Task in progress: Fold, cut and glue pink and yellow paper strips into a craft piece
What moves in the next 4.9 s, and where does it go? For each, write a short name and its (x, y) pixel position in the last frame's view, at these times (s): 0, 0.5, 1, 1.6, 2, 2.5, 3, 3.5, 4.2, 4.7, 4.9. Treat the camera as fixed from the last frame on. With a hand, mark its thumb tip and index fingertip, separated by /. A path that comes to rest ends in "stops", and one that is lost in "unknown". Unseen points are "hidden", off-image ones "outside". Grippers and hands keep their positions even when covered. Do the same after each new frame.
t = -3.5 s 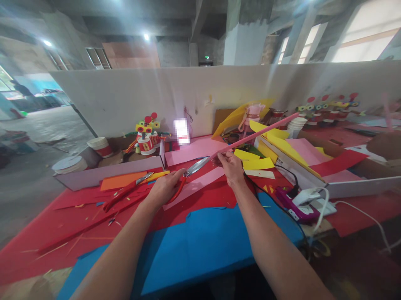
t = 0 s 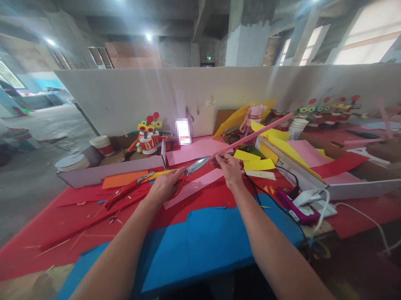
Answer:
narrow pink paper strip: (251, 137) (251, 136) (249, 137) (250, 138) (248, 137) (242, 140) (244, 140) (241, 136) (242, 141) (244, 139) (244, 139)
right hand: (215, 154)/(215, 157) (215, 155)/(214, 158) (212, 156)/(213, 159) (212, 156)/(213, 159) (210, 157)/(210, 161) (209, 158)/(208, 161) (209, 158)/(209, 162) (209, 158)/(210, 160) (216, 154)/(212, 157) stops

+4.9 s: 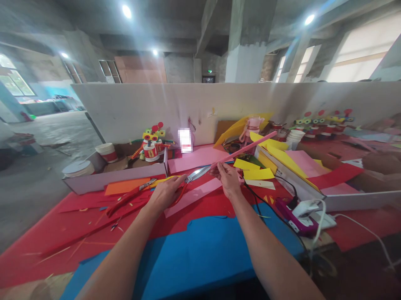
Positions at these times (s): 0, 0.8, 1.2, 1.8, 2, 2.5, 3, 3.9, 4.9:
right hand: (217, 163)/(214, 166) (217, 163)/(214, 167) (217, 163)/(213, 166) (215, 164)/(211, 168) (215, 164)/(211, 169) (215, 164)/(211, 169) (212, 165)/(209, 169) (213, 165)/(210, 170) (209, 168)/(208, 173)

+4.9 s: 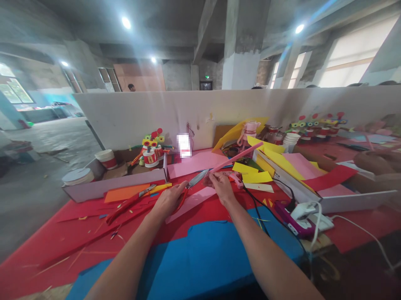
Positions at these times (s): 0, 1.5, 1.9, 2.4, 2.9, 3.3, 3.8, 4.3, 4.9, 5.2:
scissors with red and yellow handles: (189, 185) (188, 173) (192, 173) (202, 159) stops
narrow pink paper strip: (236, 158) (205, 164) (202, 171) (177, 181) (190, 175) (189, 165) (192, 163) (192, 165) (186, 165) (176, 175)
left hand: (181, 193)/(187, 186) (176, 195)/(181, 187) (183, 188)/(188, 182) (184, 180)/(188, 179) (176, 176)/(177, 184) (184, 194)/(185, 200) (194, 202)/(194, 208) (184, 194)/(184, 200) (190, 172)/(189, 175) (178, 172)/(176, 176)
right hand: (208, 173)/(207, 178) (207, 178)/(205, 184) (205, 179)/(204, 185) (192, 194)/(195, 200) (207, 177)/(206, 184) (210, 174)/(208, 181) (211, 174)/(208, 180) (211, 175)/(208, 181) (208, 176)/(207, 183) (205, 178)/(206, 186)

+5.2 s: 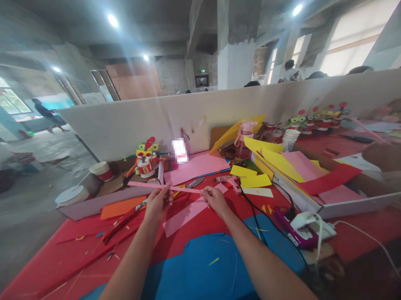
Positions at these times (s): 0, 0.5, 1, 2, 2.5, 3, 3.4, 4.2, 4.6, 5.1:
narrow pink paper strip: (171, 188) (185, 171) (169, 190) (188, 190) (190, 192) (179, 200) (190, 203) (191, 199) (197, 190) (198, 194)
left hand: (172, 185)/(171, 189) (176, 199)/(180, 191) (184, 186)/(188, 184) (176, 196)/(180, 189) (183, 192)/(187, 197) (177, 188)/(182, 186) (192, 199)/(189, 203) (192, 201)/(190, 203) (195, 207)/(195, 210) (199, 208)/(200, 212)
right hand: (202, 189)/(203, 197) (214, 180)/(213, 186) (205, 186)/(205, 193) (202, 188)/(203, 193) (197, 191)/(194, 195) (183, 211)/(187, 218) (188, 204)/(191, 212) (190, 202)/(192, 207) (196, 194)/(198, 195) (197, 193)/(200, 196)

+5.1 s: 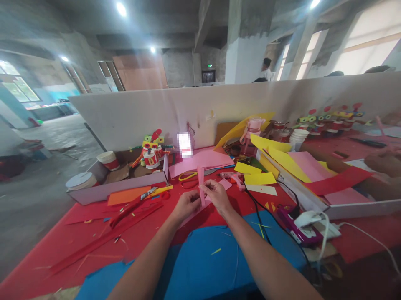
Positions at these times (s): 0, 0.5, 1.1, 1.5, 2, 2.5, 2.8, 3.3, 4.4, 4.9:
scissors with red and yellow handles: (198, 174) (198, 174) (198, 174) (198, 174) (198, 174) (198, 174) (198, 174) (198, 174) (189, 175) (196, 193)
narrow pink paper strip: (202, 187) (202, 187) (205, 189) (206, 190) (207, 189) (203, 187) (197, 184) (197, 190) (218, 186) (222, 187)
left hand: (202, 201)/(203, 204) (203, 200)/(204, 202) (206, 197)/(202, 208) (207, 199)/(203, 210) (207, 200)/(202, 211) (199, 193)/(196, 202) (186, 185)/(185, 191) (197, 193)/(200, 193) (184, 189)/(185, 177) (194, 209)/(206, 196)
right hand: (201, 185)/(203, 188) (202, 184)/(205, 189) (208, 178)/(211, 183) (210, 177)/(213, 182) (211, 176)/(214, 181) (214, 175)/(214, 177) (211, 180)/(210, 179) (202, 195)/(190, 188) (215, 173)/(212, 179) (217, 172)/(214, 177)

